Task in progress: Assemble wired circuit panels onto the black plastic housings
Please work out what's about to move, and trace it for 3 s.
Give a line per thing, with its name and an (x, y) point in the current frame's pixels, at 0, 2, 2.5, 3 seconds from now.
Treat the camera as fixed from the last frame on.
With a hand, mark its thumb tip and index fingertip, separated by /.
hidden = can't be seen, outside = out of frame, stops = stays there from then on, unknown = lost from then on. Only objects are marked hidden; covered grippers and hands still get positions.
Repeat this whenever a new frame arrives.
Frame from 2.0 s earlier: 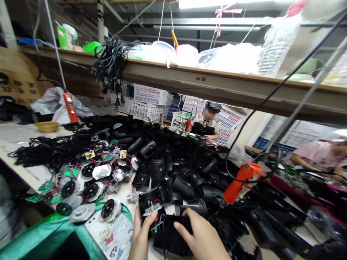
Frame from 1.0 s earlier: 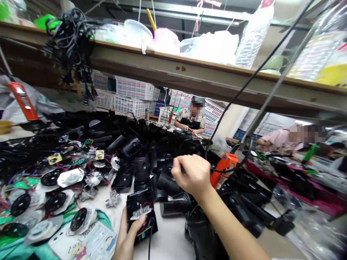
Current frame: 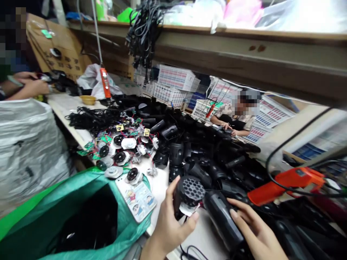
black wired circuit panel with round lens: (188, 196) (217, 235) (217, 225) (187, 202)
left hand: (192, 213)/(176, 180) outside/(235, 242) (225, 254)/(203, 204) (186, 200)/(181, 188)

